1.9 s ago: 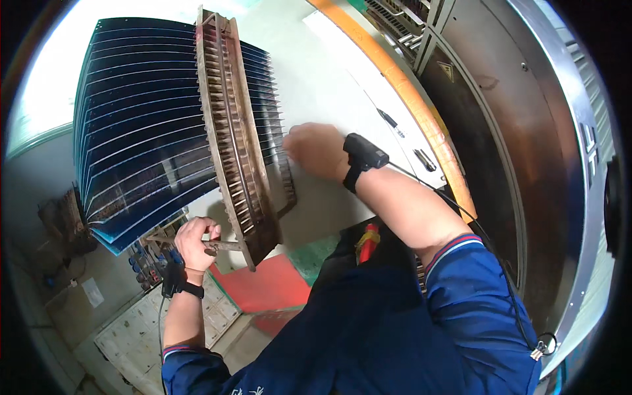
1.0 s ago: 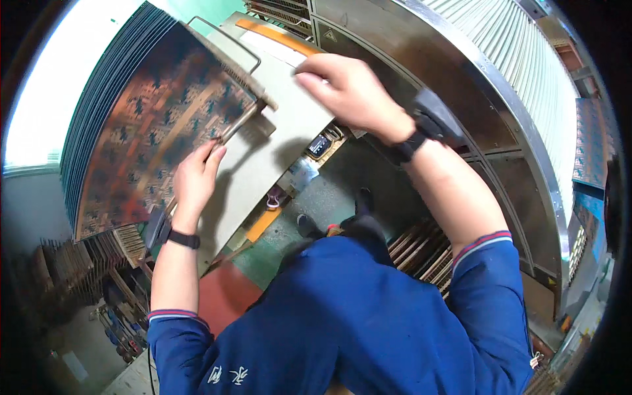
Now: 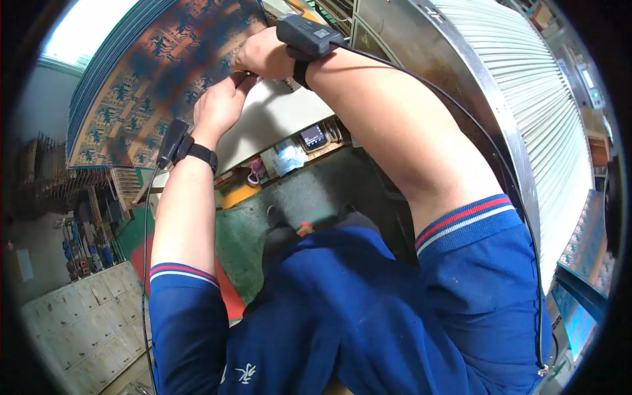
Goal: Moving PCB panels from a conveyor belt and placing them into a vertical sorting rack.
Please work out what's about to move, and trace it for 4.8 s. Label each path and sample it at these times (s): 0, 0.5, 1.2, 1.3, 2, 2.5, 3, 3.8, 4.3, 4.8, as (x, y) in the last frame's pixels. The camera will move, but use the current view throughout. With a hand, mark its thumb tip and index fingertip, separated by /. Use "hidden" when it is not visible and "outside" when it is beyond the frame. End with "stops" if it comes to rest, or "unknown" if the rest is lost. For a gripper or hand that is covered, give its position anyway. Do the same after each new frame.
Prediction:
left hand: (252, 78)/(245, 77) (249, 81)/(244, 82) (184, 199)/(185, 197) (176, 190)/(178, 189) (172, 162)/(167, 155) (175, 153)/(171, 149) (175, 154)/(169, 149) (181, 160)/(177, 154) (178, 161)/(175, 157) (180, 161)/(179, 159)
right hand: (249, 69)/(244, 67) (248, 71)/(260, 66) (287, 20)/(301, 17) (308, 15)/(318, 11) (336, 16)/(343, 7) (340, 13)/(353, 14) unknown

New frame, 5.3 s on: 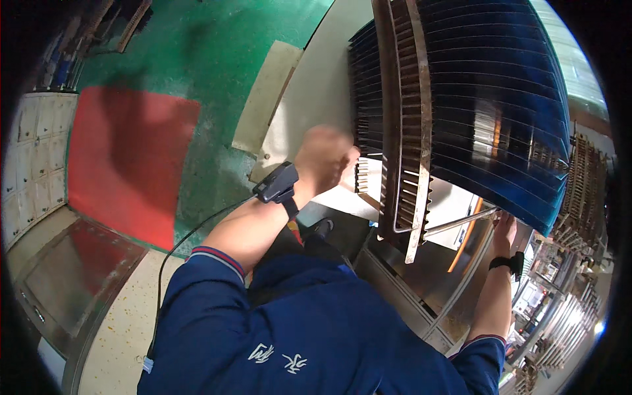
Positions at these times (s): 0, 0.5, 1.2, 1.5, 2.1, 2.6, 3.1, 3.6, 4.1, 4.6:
left hand: (351, 160)/(351, 157) (349, 147)/(352, 147) (436, 254)/(449, 242) (448, 244)/(453, 226) (454, 245)/(452, 228) (445, 230)/(442, 219) (460, 202)/(457, 188) (460, 201)/(464, 179) (446, 198)/(454, 180) (447, 198)/(454, 183)
right hand: (504, 210)/(501, 211) (503, 205)/(503, 203) (464, 231)/(462, 225) (462, 241)/(463, 229) (462, 243)/(461, 231) (461, 242)/(471, 232) outside (462, 388)/(463, 394) (458, 373)/(458, 388) (461, 372)/(463, 383)

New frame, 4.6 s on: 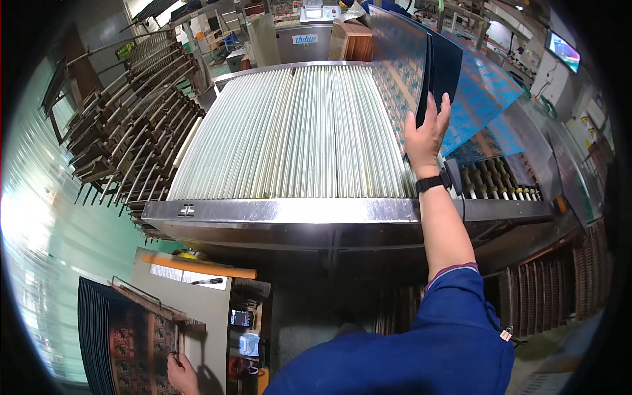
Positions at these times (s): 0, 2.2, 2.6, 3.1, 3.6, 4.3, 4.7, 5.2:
blue and copper PCB panel: (400, 79) (119, 369) (110, 392) (99, 389) (104, 384) (111, 377) (110, 366) (113, 375)

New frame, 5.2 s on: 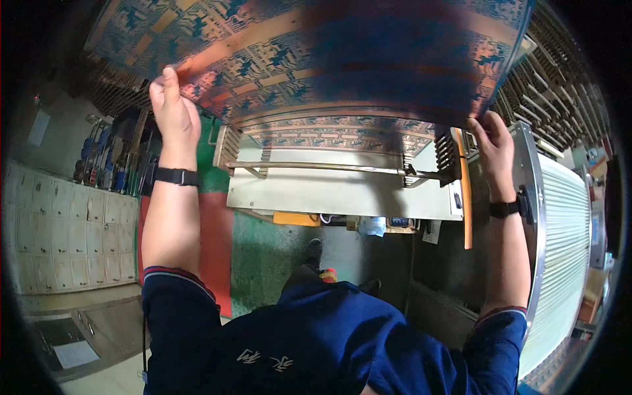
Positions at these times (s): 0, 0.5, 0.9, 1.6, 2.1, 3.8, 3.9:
blue and copper PCB panel: (321, 54) (326, 56) (328, 55) (329, 64) (348, 78) (330, 150) (330, 150)
left hand: (163, 72)/(172, 71) (170, 74)/(174, 76) (174, 71)/(176, 74) (177, 85)/(177, 85) (190, 88)/(188, 80) (355, 149)/(346, 140) (353, 149)/(344, 139)
right hand: (469, 122)/(471, 118) (454, 121)/(460, 117) (449, 129)/(456, 129) (460, 128)/(464, 125) (467, 135)/(470, 134) unknown

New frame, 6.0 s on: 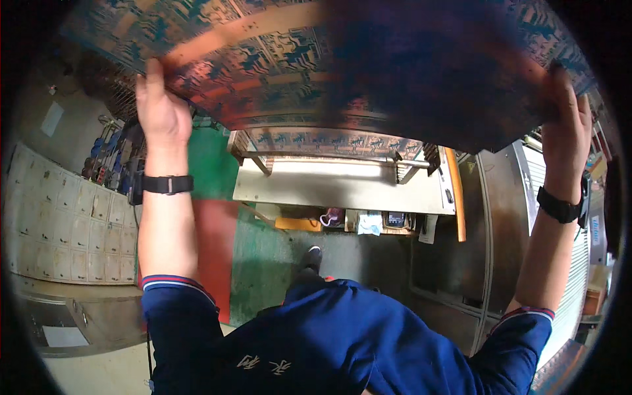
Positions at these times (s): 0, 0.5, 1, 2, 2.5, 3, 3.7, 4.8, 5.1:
blue and copper PCB panel: (346, 64) (326, 61) (340, 63) (331, 67) (337, 77) (339, 107) (390, 133) stops
left hand: (151, 61)/(156, 50) (191, 68)/(198, 70) (186, 76)/(195, 73) (201, 83)/(203, 84) (199, 86)/(201, 86) (200, 80)/(199, 75) (305, 152)/(307, 153) (460, 182)/(459, 182) (530, 104)/(531, 77)
right hand: (548, 94)/(549, 65) (504, 40)/(494, 37) (480, 25)/(480, 31) (480, 78)/(478, 64) (464, 72)/(467, 67) (478, 84)/(478, 71) (558, 293)/(566, 301) unknown

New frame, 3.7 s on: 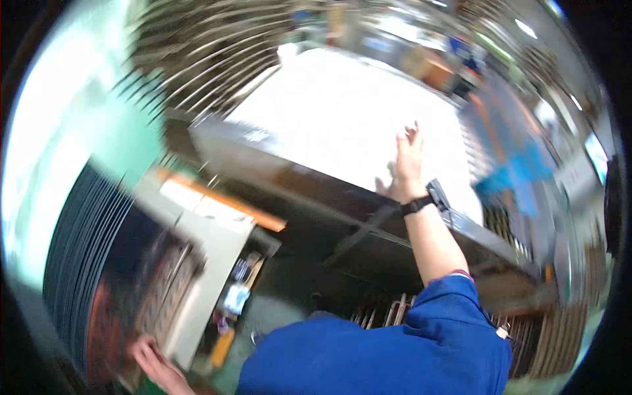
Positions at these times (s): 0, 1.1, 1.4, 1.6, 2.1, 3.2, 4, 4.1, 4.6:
blue and copper PCB panel: (494, 128) (486, 103) (354, 79) (251, 120) (198, 186) (160, 217) (75, 63) (20, 172) (64, 297)
left hand: (144, 344)/(145, 341) (205, 240)/(205, 239) (136, 147)/(120, 120) (66, 178)/(78, 168) (78, 271)/(100, 247) (73, 351)/(93, 342) unknown
right hand: (398, 136)/(414, 125) (544, 151)/(540, 144) (530, 112)/(517, 112) (486, 74)/(465, 82) (325, 138)/(306, 156) (316, 129)/(300, 144) (322, 24)/(304, 26) outside (170, 155)/(160, 134)

